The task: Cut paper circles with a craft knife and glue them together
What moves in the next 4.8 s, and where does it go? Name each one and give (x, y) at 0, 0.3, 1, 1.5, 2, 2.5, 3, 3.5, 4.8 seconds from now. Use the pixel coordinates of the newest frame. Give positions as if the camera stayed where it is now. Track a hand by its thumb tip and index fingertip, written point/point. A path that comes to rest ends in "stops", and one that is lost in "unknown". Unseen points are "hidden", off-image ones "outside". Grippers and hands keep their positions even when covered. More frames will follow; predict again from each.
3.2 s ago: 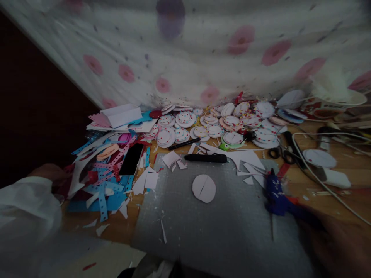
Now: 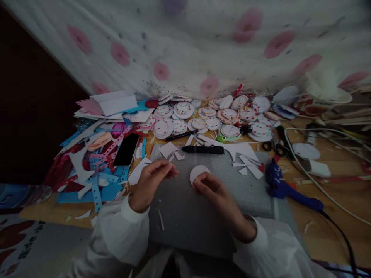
thin metallic wire: (184, 175) (184, 134) (192, 165) (191, 174) (189, 183) (186, 191) (190, 207) (188, 202) (191, 191)
left hand: (172, 164)/(173, 169) (134, 128)/(140, 129) (187, 159)/(190, 167) (188, 172)/(189, 185) (186, 181)/(188, 192) (185, 187)/(184, 204) (188, 204)/(179, 215) (183, 199)/(174, 215) (185, 188)/(184, 196)
right hand: (196, 181)/(198, 187) (239, 155)/(237, 149) (200, 171)/(196, 171) (194, 178)/(191, 175) (191, 185)/(189, 185) (190, 193)/(187, 194) (201, 226)/(189, 217) (190, 204)/(189, 209) (197, 193)/(192, 191)

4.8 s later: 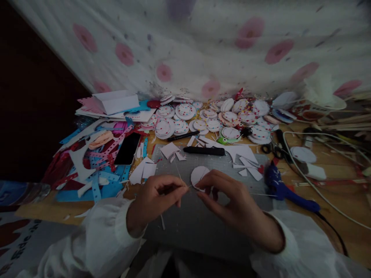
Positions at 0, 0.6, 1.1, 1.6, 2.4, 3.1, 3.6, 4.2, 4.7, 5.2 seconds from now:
thin metallic wire: (195, 190) (195, 194) (194, 193) (195, 186) (193, 211) (192, 197) (193, 191) (195, 200) (197, 209) (196, 200)
left hand: (188, 187)/(188, 195) (194, 195)/(194, 206) (190, 193)/(189, 195) (187, 200)/(194, 186) (189, 215)/(186, 217) (180, 197)/(183, 205) (180, 192)/(180, 197) (186, 204)/(189, 196) (192, 214)/(186, 221) (183, 204)/(188, 193)
right hand: (201, 192)/(195, 190) (199, 192)/(193, 188) (194, 192)/(196, 194) (196, 188)/(197, 192) (208, 212)/(195, 213) (199, 200)/(200, 206) (215, 200)/(205, 191) (200, 202)/(203, 203) (214, 213)/(207, 212) (200, 200)/(208, 204)

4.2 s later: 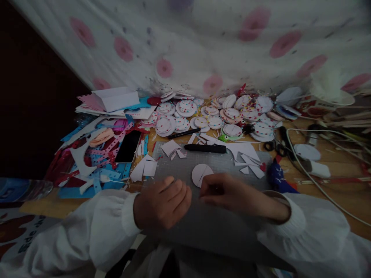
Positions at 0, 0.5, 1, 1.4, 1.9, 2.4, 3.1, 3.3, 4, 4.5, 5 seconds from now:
thin metallic wire: (196, 198) (198, 207) (197, 197) (195, 197) (194, 187) (194, 194) (194, 197) (195, 201) (189, 199) (191, 198) (183, 186)
left hand: (187, 201)/(190, 194) (193, 212)/(187, 218) (183, 202)/(189, 191) (187, 198)/(184, 204) (177, 186)/(179, 187) (176, 196)/(182, 187) (179, 199)/(182, 194) (174, 205)/(182, 194) (174, 205)/(181, 193) (184, 207)/(178, 212) (164, 186)/(171, 183)
right hand: (201, 199)/(204, 201) (215, 211)/(208, 210) (202, 198)/(209, 202) (210, 202)/(213, 209) (211, 183)/(205, 176) (202, 198)/(210, 201) (208, 200)/(214, 207) (208, 205)/(210, 210) (201, 202)/(197, 206) (207, 195)/(200, 192) (196, 182)/(200, 194)

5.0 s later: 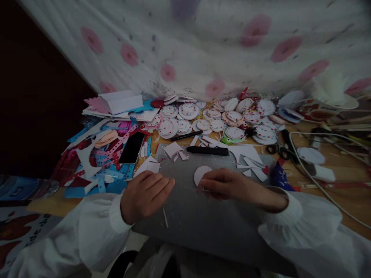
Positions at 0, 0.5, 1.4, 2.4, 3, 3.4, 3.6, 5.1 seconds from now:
thin metallic wire: (187, 185) (189, 186) (196, 197) (198, 199) (203, 195) (202, 190) (204, 185) (199, 184)
left hand: (168, 185)/(175, 182) (176, 187)/(177, 189) (171, 193)/(180, 189) (182, 198)/(182, 202) (164, 202)/(160, 214) (144, 142)/(131, 138) (145, 141)/(131, 136) (143, 147)/(131, 139)
right hand: (199, 182)/(202, 194) (206, 191)/(209, 197) (206, 202)/(212, 208) (224, 208)/(216, 207) (208, 197)/(209, 205) (205, 192)/(203, 195) (208, 188)/(205, 188) (206, 184)/(205, 184)

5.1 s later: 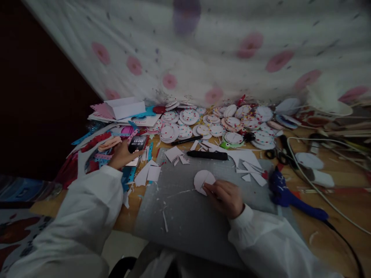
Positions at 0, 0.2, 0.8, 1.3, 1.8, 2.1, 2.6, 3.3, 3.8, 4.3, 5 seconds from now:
thin metallic wire: (198, 188) (200, 186) (198, 172) (199, 172) (198, 175) (197, 174) (198, 177) (199, 173) (197, 178) (199, 177) (200, 173)
left hand: (144, 151)/(133, 143) (146, 146)/(131, 139) (179, 162)/(181, 147) (196, 167)/(197, 171) (194, 174)/(195, 183) (195, 172)/(197, 181) (195, 176)/(198, 187) (193, 171)/(200, 176) (193, 174)/(197, 179) (196, 174)/(195, 186) (196, 168)/(198, 176)
right hand: (206, 188)/(205, 188) (206, 186)/(205, 186) (201, 176)/(207, 183) (203, 176)/(199, 175) (204, 179)/(199, 178) (203, 180)/(199, 177) (206, 185)/(199, 182) (204, 174)/(200, 177) (203, 180)/(202, 181) (204, 182)/(201, 181) (205, 177)/(201, 175)

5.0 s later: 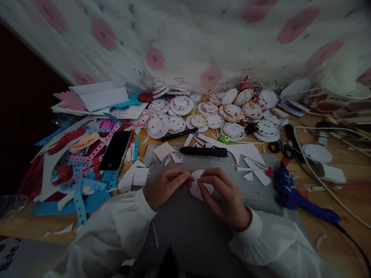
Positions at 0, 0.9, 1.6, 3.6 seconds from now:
left hand: (190, 173)/(193, 182) (193, 175)/(195, 185) (190, 171)/(196, 178) (192, 179)/(187, 190)
right hand: (201, 185)/(197, 183) (202, 188)/(195, 186) (202, 180)/(201, 182) (203, 192)/(191, 191)

